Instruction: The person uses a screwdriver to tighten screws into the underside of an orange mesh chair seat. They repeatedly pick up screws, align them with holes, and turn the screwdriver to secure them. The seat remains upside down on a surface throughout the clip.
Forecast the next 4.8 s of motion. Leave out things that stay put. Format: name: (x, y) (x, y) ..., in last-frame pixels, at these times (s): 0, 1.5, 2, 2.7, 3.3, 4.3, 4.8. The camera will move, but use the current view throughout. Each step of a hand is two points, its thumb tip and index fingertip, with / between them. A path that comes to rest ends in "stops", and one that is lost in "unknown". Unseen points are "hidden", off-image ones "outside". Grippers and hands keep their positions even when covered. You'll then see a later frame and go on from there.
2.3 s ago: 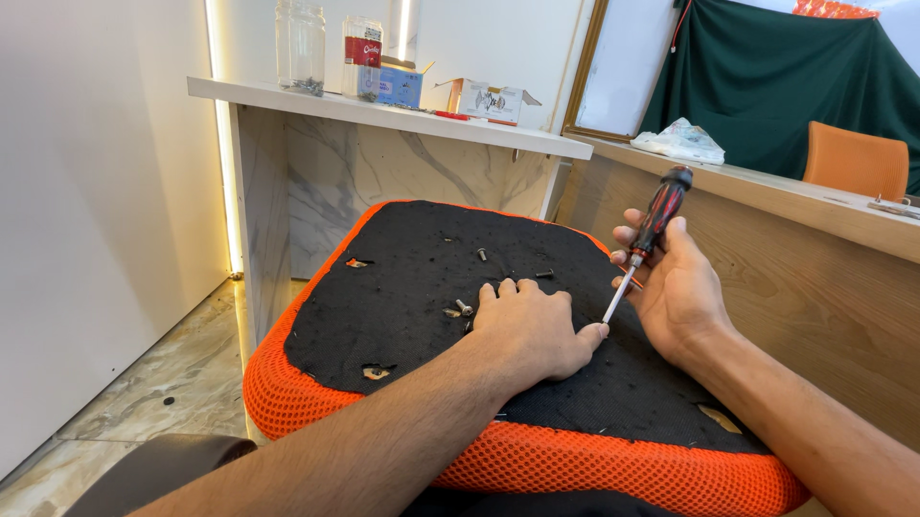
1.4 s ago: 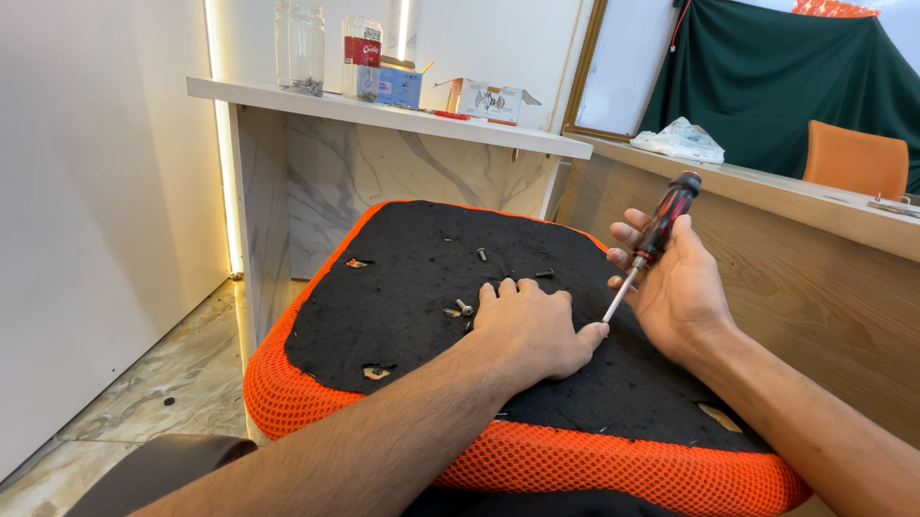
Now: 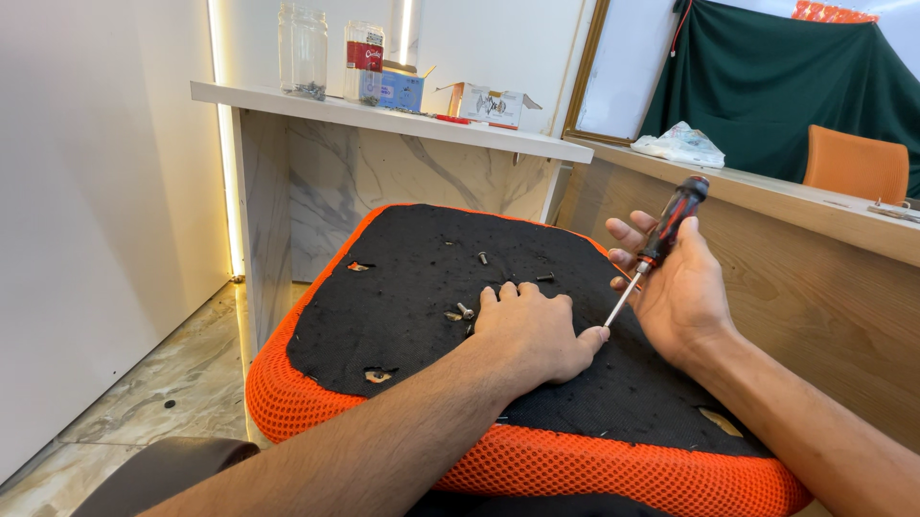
red and black screwdriver: (655, 248) (648, 242) (643, 244) (676, 261) (675, 298) (683, 282) (692, 286)
black screw: hidden (605, 337) (605, 342) (611, 334) hidden (611, 355) (612, 343)
left hand: (603, 339)/(556, 322) (583, 333)/(559, 320) (584, 335)/(562, 322) (596, 347)/(606, 340) (602, 348)/(599, 341) (610, 297)/(586, 305) (605, 345)/(607, 338)
right hand: (693, 215)/(638, 218) (674, 215)/(627, 215) (670, 217)/(627, 216) (709, 236)/(667, 235) (706, 277)/(675, 276) (710, 253)/(677, 258) (722, 254)/(686, 260)

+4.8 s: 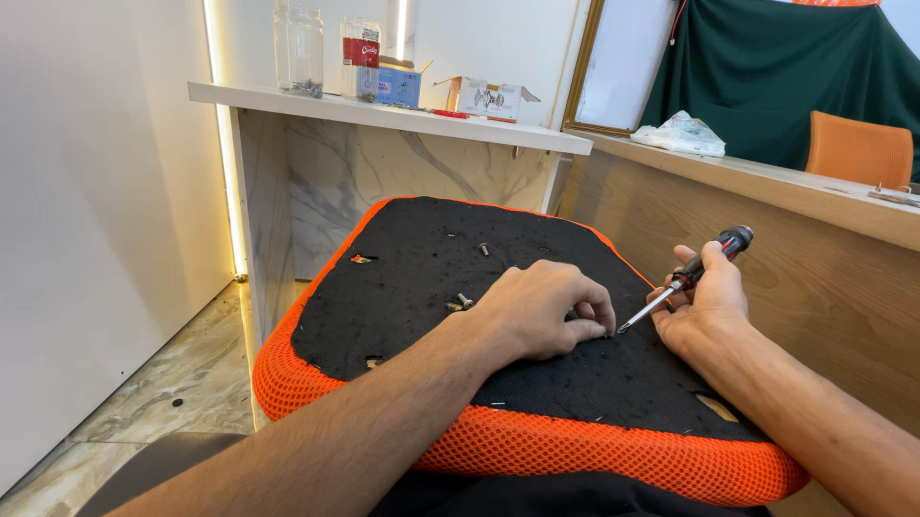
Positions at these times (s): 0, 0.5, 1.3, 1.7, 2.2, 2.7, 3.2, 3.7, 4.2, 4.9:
red and black screwdriver: (687, 276) (691, 276) (724, 256) (678, 269) (673, 270) (673, 268) (668, 256) stops
black screw: (608, 333) (596, 324) (584, 311) (578, 305) (580, 313) stops
left hand: (601, 334)/(603, 328) (576, 312)/(585, 312) (598, 340)/(589, 325) (588, 329)/(575, 292) (583, 330)/(575, 302) (582, 327)/(575, 302) (581, 328)/(575, 314) (582, 328)/(574, 310) (582, 326)/(573, 301) (582, 328)/(573, 302)
right hand: (716, 244)/(681, 250) (719, 230)/(679, 249) (756, 231)/(725, 251) (693, 244)/(676, 263) (683, 242)/(666, 264) (680, 239)/(666, 263) (648, 239)/(627, 272) (618, 260)/(612, 285) stops

